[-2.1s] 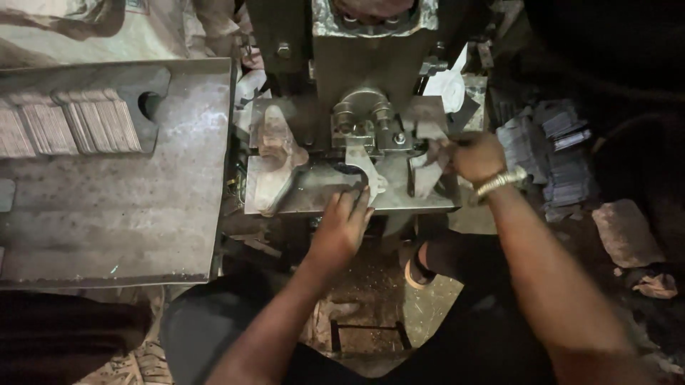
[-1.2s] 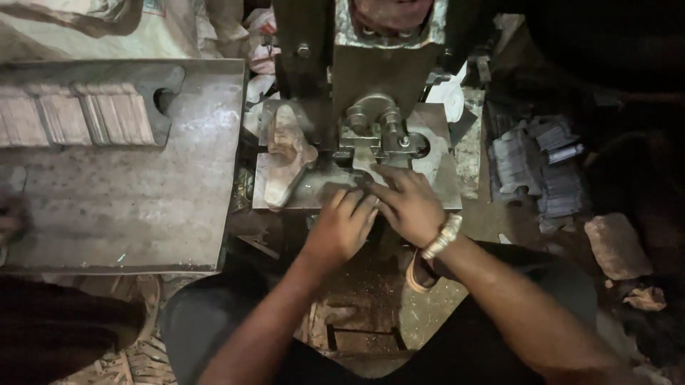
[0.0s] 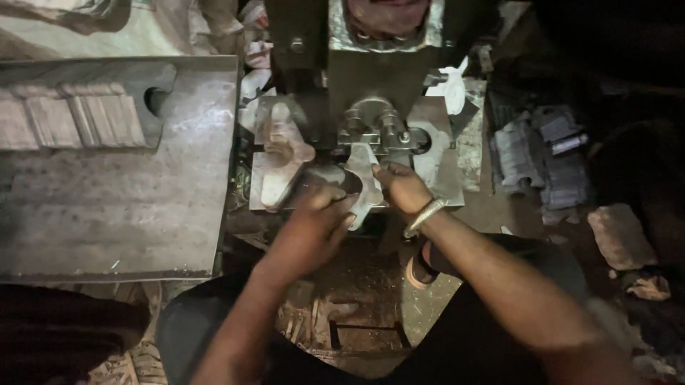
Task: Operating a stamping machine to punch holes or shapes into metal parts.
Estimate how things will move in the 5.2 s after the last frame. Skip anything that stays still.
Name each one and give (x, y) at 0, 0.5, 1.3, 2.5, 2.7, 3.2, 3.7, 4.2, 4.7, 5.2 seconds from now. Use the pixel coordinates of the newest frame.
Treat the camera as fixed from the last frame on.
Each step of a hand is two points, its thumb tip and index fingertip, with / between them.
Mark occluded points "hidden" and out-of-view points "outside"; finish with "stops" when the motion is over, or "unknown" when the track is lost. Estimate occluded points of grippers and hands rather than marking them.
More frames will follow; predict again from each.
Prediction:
flat notched metal plate: (374, 192) (435, 157) (435, 144) (435, 144) (435, 144) hidden hidden hidden hidden hidden
flat notched metal plate: (365, 180) (373, 176) (368, 166) (371, 189) (374, 190) (438, 154) (437, 137) stops
flat notched metal plate: (295, 153) (295, 153) (295, 153) (340, 172) (363, 178) (374, 175) (376, 175) (361, 197) (370, 185) (367, 198)
flat notched metal plate: hidden hidden hidden (292, 153) (292, 153) (292, 153) (292, 153) (292, 153) (292, 153) (351, 173)
left hand: (351, 223)/(357, 196) (376, 211)/(372, 188) (376, 213)/(372, 192) (332, 211)/(335, 184) (357, 224)/(360, 197) (378, 211)/(373, 185) (379, 212)/(375, 187) (349, 211)/(347, 184) (291, 180)/(285, 156) (340, 222)/(347, 198)
right hand: (375, 167)/(372, 177) (448, 140)/(454, 140) (385, 204)/(368, 176) (376, 164)/(370, 175) (377, 172)/(374, 176) (444, 138)/(454, 140) (415, 174)/(408, 160) (384, 205)/(379, 193) (375, 162)/(369, 171) (375, 168)/(372, 178)

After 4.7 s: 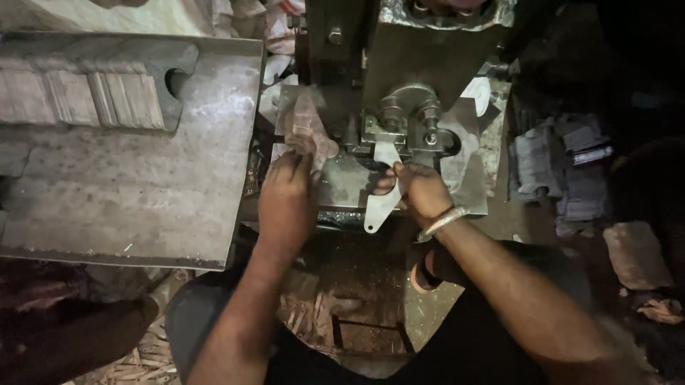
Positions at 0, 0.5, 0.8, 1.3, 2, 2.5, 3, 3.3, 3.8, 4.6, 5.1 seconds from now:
flat notched metal plate: (389, 189) (383, 202) (439, 197) (463, 156) (466, 152) (466, 152) (466, 152) (466, 152) hidden hidden hidden
flat notched metal plate: (318, 143) (382, 179) (398, 183) (403, 179) (394, 174) (388, 193) (388, 193) (398, 210) (465, 168) (467, 153) (467, 153)
flat notched metal plate: hidden (317, 153) (317, 153) (317, 153) (317, 153) (317, 153) (328, 154) (392, 185) (405, 182) (398, 174) (388, 196)
left hand: (312, 179)/(308, 153) (362, 228)/(372, 203) (393, 223)/(392, 199) (401, 218)/(400, 191) (401, 227)/(400, 209) (320, 186)/(309, 161) (331, 196)/(333, 166) (382, 228)/(389, 206) (405, 222)/(404, 197) (404, 226)/(403, 208) (316, 186)/(308, 159)
right hand: (396, 166)/(389, 174) (395, 172)/(391, 182) (452, 189)/(445, 188) (475, 145)/(481, 137) (402, 212)/(388, 188) (397, 169)/(388, 178) (397, 169)/(386, 178) (408, 186)/(405, 187) (480, 145)/(488, 138) (407, 210)/(395, 186) (399, 172)/(389, 182)

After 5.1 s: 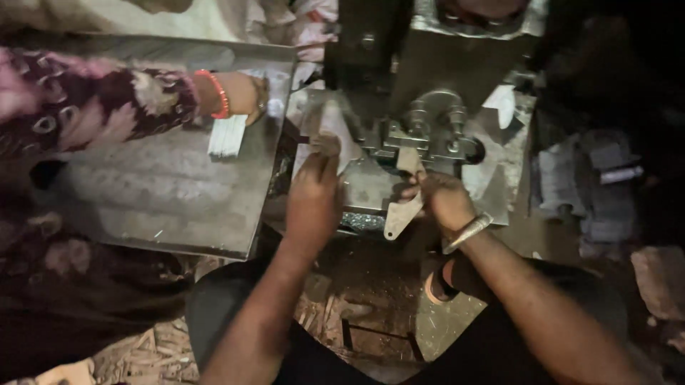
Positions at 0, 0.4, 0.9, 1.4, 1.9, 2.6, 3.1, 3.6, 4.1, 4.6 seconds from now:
flat notched metal plate: (410, 196) (410, 191) (428, 199) (498, 175) (501, 157) (501, 157) (501, 157) (501, 157) hidden hidden
flat notched metal plate: (339, 141) (339, 141) (395, 169) (425, 182) (425, 180) (418, 200) (410, 194) (471, 199) (495, 154) (495, 154)
flat notched metal plate: hidden hidden (352, 148) (352, 148) (352, 148) (352, 148) (358, 145) (423, 182) (425, 179) (419, 168)
left hand: (341, 181)/(334, 153) (342, 175)/(340, 156) (380, 205)/(397, 178) (424, 217)/(426, 193) (422, 218)/(423, 193) (348, 179)/(335, 149) (354, 184)/(355, 156) (416, 220)/(418, 196) (419, 217)/(421, 191) (416, 217)/(417, 196)
right hand: (422, 173)/(411, 183) (420, 167)/(410, 175) (434, 185)/(428, 187) (514, 162)/(513, 155) (498, 162)/(502, 153) (428, 177)/(416, 185) (420, 171)/(410, 179) (485, 193)/(490, 184) (507, 144)/(521, 135) (430, 212)/(415, 177)

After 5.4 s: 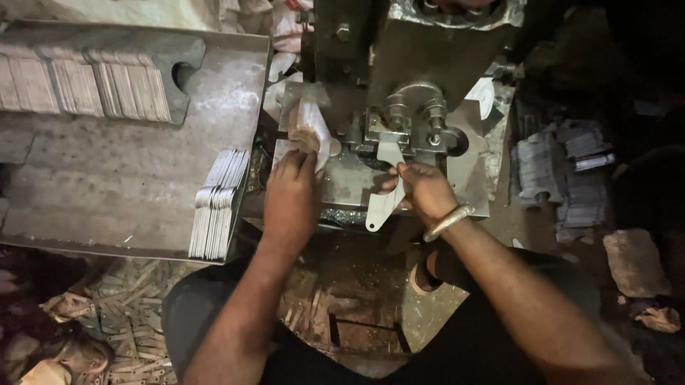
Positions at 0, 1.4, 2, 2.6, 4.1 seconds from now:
flat notched metal plate: (391, 187) (468, 153) (478, 150) (478, 150) hidden
flat notched metal plate: (320, 142) (400, 178) (396, 169) (395, 188) (473, 144)
flat notched metal plate: hidden (325, 149) (325, 149) (325, 149) (398, 175)
left hand: (314, 178)/(313, 153) (397, 216)/(397, 191) (397, 221)/(397, 201) (321, 179)/(310, 154) (398, 213)/(396, 188)
right hand: (401, 165)/(390, 174) (485, 139)/(489, 135) (406, 210)/(396, 186) (405, 166)/(395, 175) (487, 141)/(494, 127)

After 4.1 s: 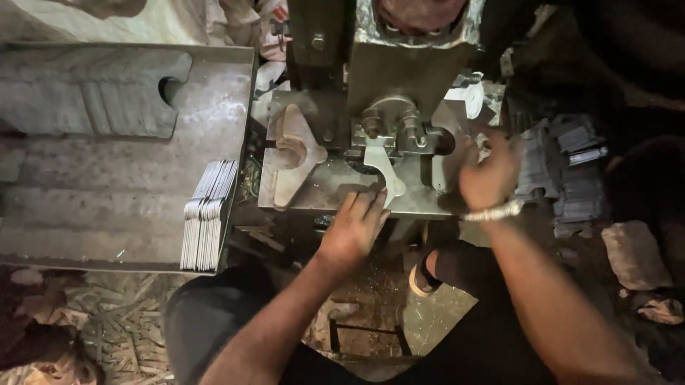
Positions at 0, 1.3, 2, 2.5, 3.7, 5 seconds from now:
flat notched metal plate: (386, 178) (382, 188) (446, 187) (460, 145) (460, 145) hidden
flat notched metal plate: (307, 154) (306, 143) (388, 180) (390, 177) (379, 191) (461, 150)
flat notched metal plate: hidden hidden (310, 154) (310, 154) (310, 154) (391, 179)
left hand: (387, 216)/(384, 191) (304, 184)/(300, 156) (386, 219)/(386, 197) (390, 215)/(387, 190) (307, 187)/(296, 163) (390, 215)/(388, 191)
right hand: (473, 142)/(480, 128) (389, 169)/(381, 176) (460, 179)/(460, 173) (471, 138)/(477, 134) (389, 167)/(380, 176) (472, 132)/(477, 125)

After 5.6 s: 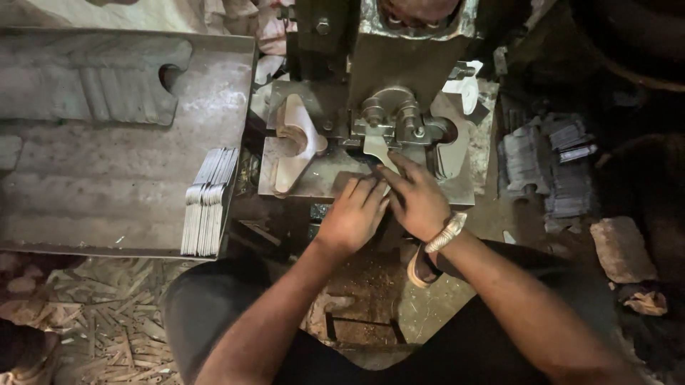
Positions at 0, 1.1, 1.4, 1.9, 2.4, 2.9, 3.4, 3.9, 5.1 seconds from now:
flat notched metal plate: (380, 154) (378, 176) (382, 183) (463, 141) (460, 129) (460, 129) (460, 129) (460, 129) hidden
flat notched metal plate: (308, 143) (311, 135) (373, 165) (386, 160) (386, 161) (368, 191) (376, 175) (374, 186) (464, 129)
flat notched metal plate: hidden hidden (305, 138) (305, 138) (305, 138) (305, 138) (305, 138) (358, 161) (382, 160)
left hand: (385, 204)/(383, 184) (309, 180)/(312, 146) (362, 210)/(369, 185) (386, 198)/(385, 171) (385, 198)/(385, 172) (365, 208)/(359, 171) (299, 166)/(295, 140) (350, 202)/(353, 179) (384, 197)/(382, 174)
right hand: (392, 198)/(381, 164) (385, 153)/(375, 162) (390, 158)/(383, 161) (475, 122)/(481, 116) (425, 165)/(421, 151) (390, 204)/(383, 192) (381, 153)/(374, 161) (384, 157)/(379, 161) (407, 181)/(397, 159)

